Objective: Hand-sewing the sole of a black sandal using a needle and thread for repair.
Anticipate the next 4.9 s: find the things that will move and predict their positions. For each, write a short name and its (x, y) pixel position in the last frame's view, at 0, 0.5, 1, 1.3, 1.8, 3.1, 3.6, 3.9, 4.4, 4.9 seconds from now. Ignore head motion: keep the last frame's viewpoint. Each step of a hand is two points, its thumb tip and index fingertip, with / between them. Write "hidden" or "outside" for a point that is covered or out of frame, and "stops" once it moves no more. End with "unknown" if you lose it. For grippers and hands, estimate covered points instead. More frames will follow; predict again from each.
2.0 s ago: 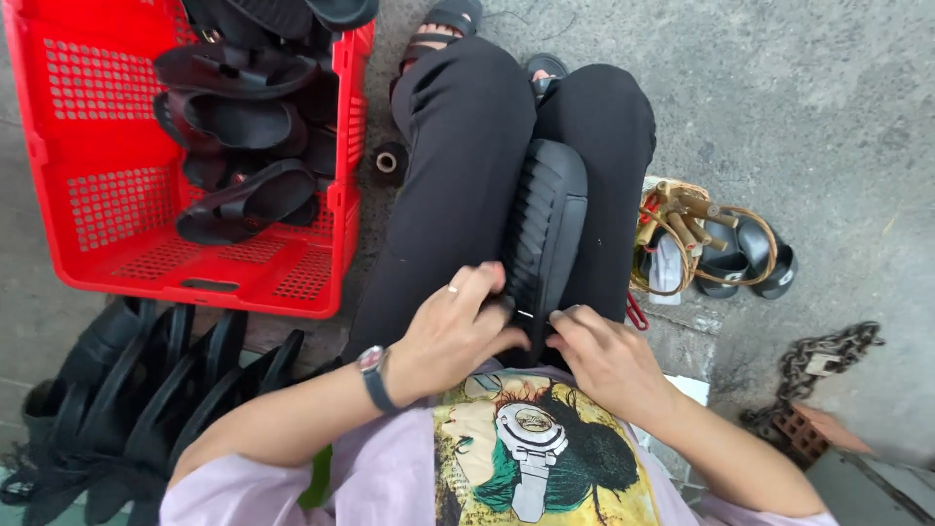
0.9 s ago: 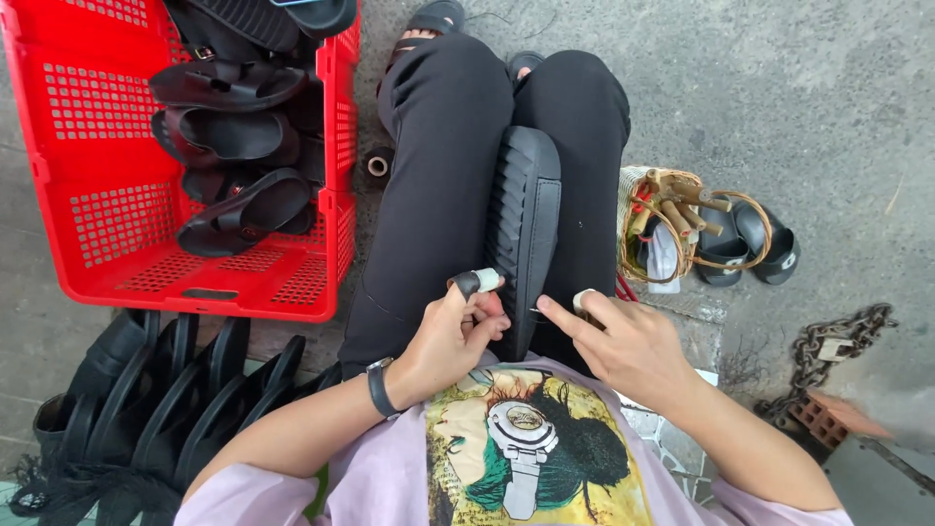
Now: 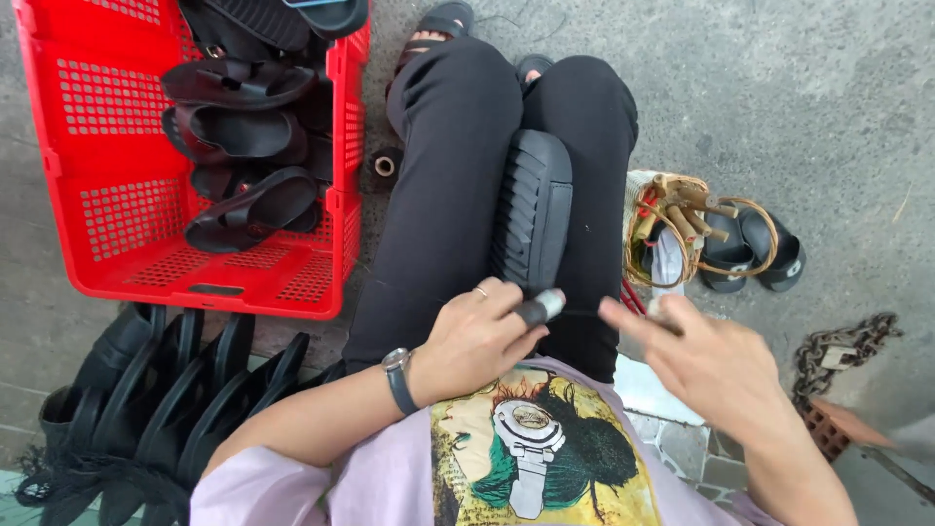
black sandal with ribbed sole: (533, 234) (527, 236) (530, 234) (533, 243) (530, 255) (545, 240) (550, 239) (553, 237) (556, 253) (598, 253)
wooden-handled sewing awl: (643, 314) (844, 270) (576, 344) (696, 302) (581, 346) (558, 312) (557, 307) (568, 309) (568, 321) (607, 303)
black sewing thread: (577, 311) (556, 325) (422, 290) (591, 308) (509, 295) hidden hidden hidden hidden hidden
left hand: (537, 328)/(555, 297) (520, 354)/(518, 352) (532, 357)/(513, 354) (527, 333)/(494, 296) (527, 196)/(524, 248) (533, 344)/(534, 245) (523, 344)/(530, 257) (523, 337)/(536, 255) (519, 357)/(492, 249) (544, 355)/(541, 272)
right hand: (661, 339)/(614, 299) (855, 271)/(835, 269) (587, 352)/(570, 337) (694, 320)/(697, 293) (566, 341)/(552, 338) (554, 326)/(551, 299) (561, 319)/(561, 297) (563, 314)/(564, 282) (557, 320)/(561, 281) (593, 303)/(614, 271)

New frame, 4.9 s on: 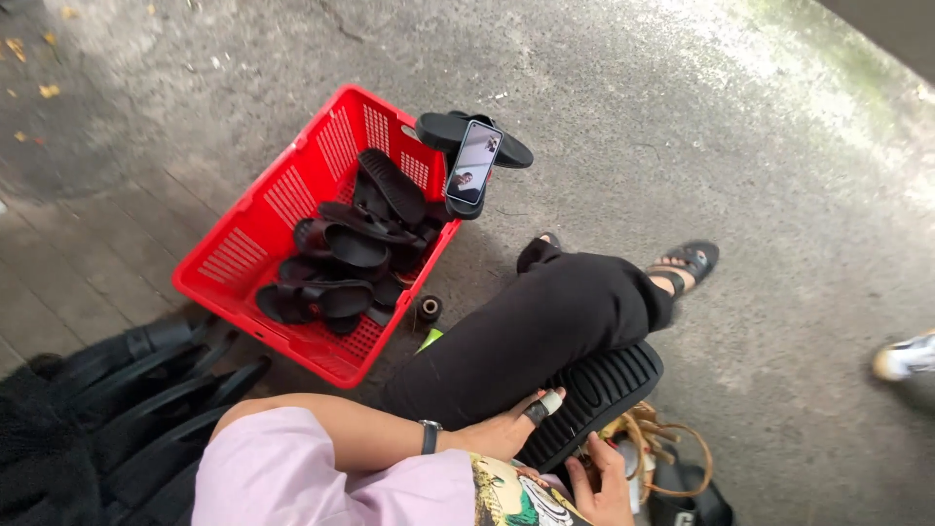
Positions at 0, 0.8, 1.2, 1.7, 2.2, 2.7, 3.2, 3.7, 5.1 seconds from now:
black sandal with ribbed sole: (592, 402) (589, 374) (598, 371) (564, 400) (579, 412) (582, 410) (575, 407) stops
wooden-handled sewing awl: (587, 465) (586, 446) (594, 444) hidden hidden hidden (588, 494) stops
left hand: (537, 471)/(553, 391) (546, 448)/(575, 376) (582, 421)/(601, 346) (649, 384)/(670, 336) (662, 382)/(653, 367) (668, 386)/(673, 374) (701, 335)/(693, 304) (558, 351)/(571, 273) (525, 383)/(517, 297)
right hand: (573, 468)/(595, 440) (570, 451)/(585, 415) (566, 457)/(601, 401) unknown

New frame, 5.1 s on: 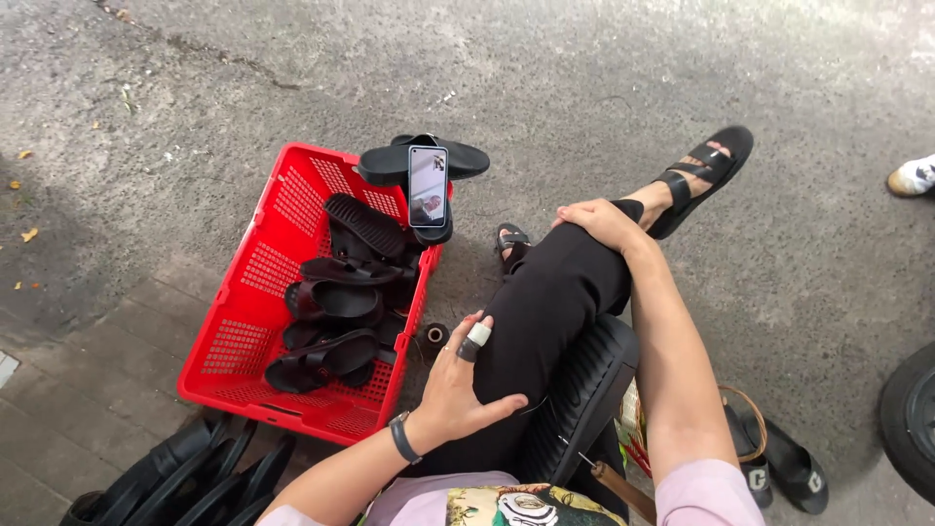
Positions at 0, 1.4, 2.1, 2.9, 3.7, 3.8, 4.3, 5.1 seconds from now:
right hand: (566, 212)/(556, 228) (588, 228)/(575, 240) (576, 230)/(562, 240) stops

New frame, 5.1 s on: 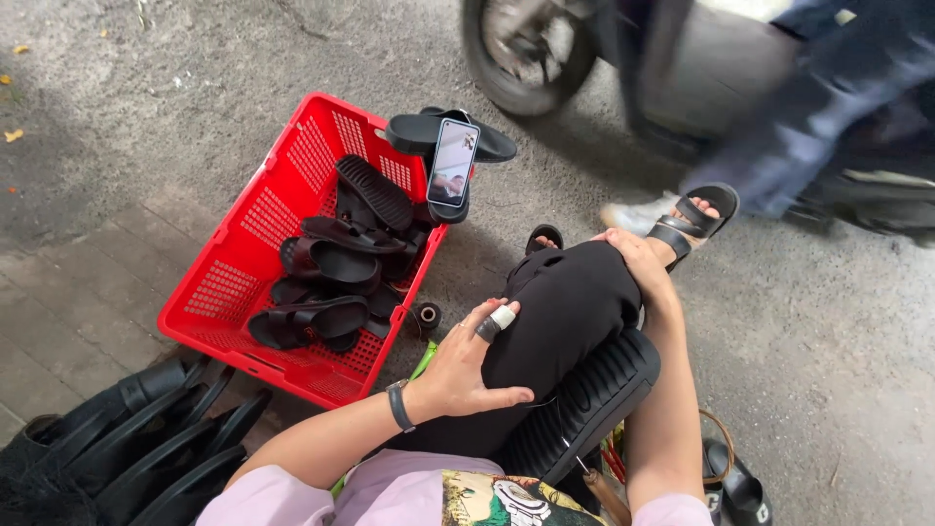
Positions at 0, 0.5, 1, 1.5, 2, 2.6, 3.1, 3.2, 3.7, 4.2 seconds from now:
black sandal with ribbed sole: (587, 406) (587, 406) (587, 406) (577, 374) (570, 348) (591, 328) (593, 319) (596, 316) (626, 302) (598, 319)
wooden-handled sewing awl: (602, 494) (602, 494) (602, 494) (602, 494) (602, 494) (610, 370) (613, 346) (613, 342) (627, 395) (823, 405)
black sewing thread: hidden hidden hidden hidden hidden hidden hidden hidden (582, 406) (569, 427)
left hand: (528, 402)/(513, 301) (532, 405)/(518, 311) (536, 409)/(532, 346) (529, 438)/(551, 388) (502, 427)/(519, 368) (510, 404)/(498, 395) (522, 379)/(527, 362) (530, 383)/(531, 361) (575, 399)/(555, 398) (534, 425)/(531, 415)
right hand: (607, 235)/(590, 242) (622, 241)/(602, 254) (662, 283)/(667, 270) (574, 401)/(584, 373) (541, 368)/(564, 328) (556, 415)/(560, 391) (553, 403)/(557, 377) (559, 403)/(556, 377) (610, 455)/(590, 437) (808, 442)/(799, 452)

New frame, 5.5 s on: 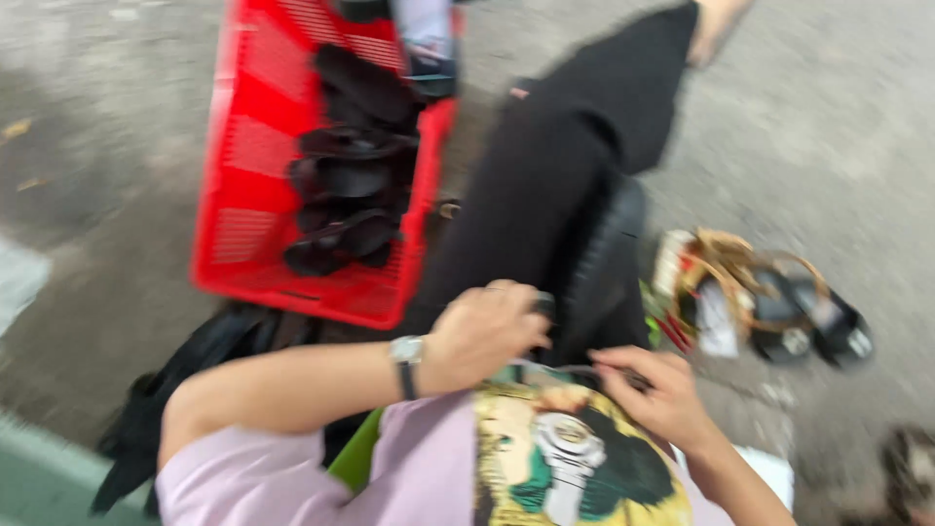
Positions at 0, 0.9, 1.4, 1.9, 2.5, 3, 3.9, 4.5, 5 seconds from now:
black sandal with ribbed sole: (599, 270) (594, 268) (594, 265) (591, 269) (596, 263) (593, 250) (597, 286) (599, 264) (607, 281)
wooden-handled sewing awl: (628, 377) (625, 337) (620, 336) (589, 334) (602, 328) (619, 340) (630, 373) (627, 328) (611, 347)
black sewing thread: hidden (515, 278) (461, 264) (450, 291) (438, 320) (458, 306) hidden hidden hidden
left hand: (535, 341)/(533, 338) (503, 207)/(469, 223) (570, 336)/(573, 268) (573, 343)/(558, 283) (551, 339)/(539, 310) (569, 357)/(548, 357) (593, 252)/(571, 297) (578, 330)/(580, 273) (563, 356)/(587, 298)
right hand: (606, 377)/(599, 359) (623, 353)/(596, 322) (621, 354)/(590, 315) (584, 340)/(582, 315) (602, 344)/(590, 322) (625, 357)/(610, 340) (605, 367)/(596, 358) (631, 350)/(598, 309) (604, 354)/(602, 332)

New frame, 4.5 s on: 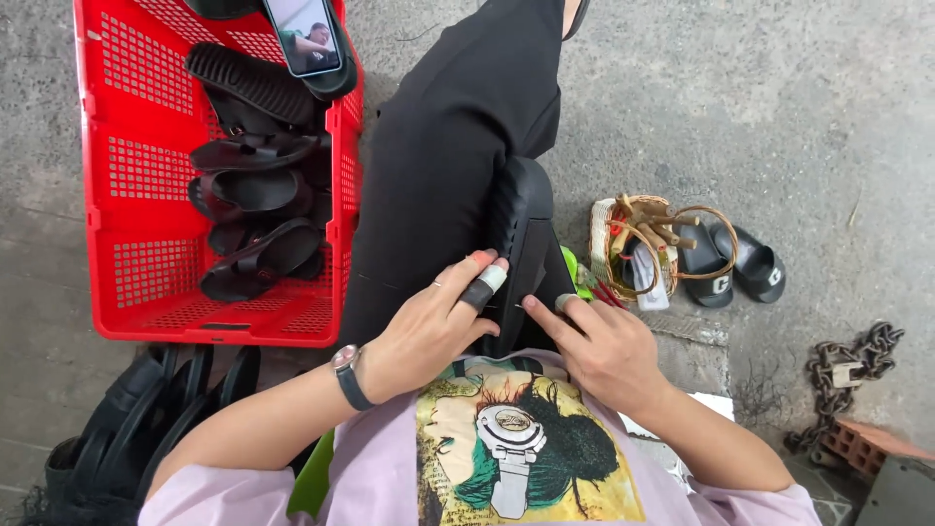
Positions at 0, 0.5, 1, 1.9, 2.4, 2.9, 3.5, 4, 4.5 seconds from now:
black sandal with ribbed sole: (517, 251) (530, 265) (546, 248) (558, 254) (497, 265) (484, 218) (474, 212) (493, 218) (493, 230)
wooden-handled sewing awl: (552, 313) (549, 328) (580, 332) (578, 333) (526, 325) (510, 289) (594, 286) (773, 230) (548, 336)
black sewing thread: hidden hidden hidden hidden hidden (324, 291) (345, 293) (612, 256) hidden
left hand: (507, 322)/(497, 266) (497, 350)/(509, 289) (487, 311)/(504, 269) (477, 333)/(512, 269) (448, 323)/(467, 291) (432, 307)/(448, 296) (487, 293)/(477, 284) (487, 319)/(470, 300) (465, 261)/(481, 289)
right hand: (563, 330)/(524, 296) (542, 336)/(535, 315) (576, 347)/(568, 316) (562, 348)/(565, 318) (522, 335)/(516, 311) (503, 297)/(492, 272) (592, 293)/(545, 269) (741, 244)/(732, 236) (530, 334)/(518, 331)

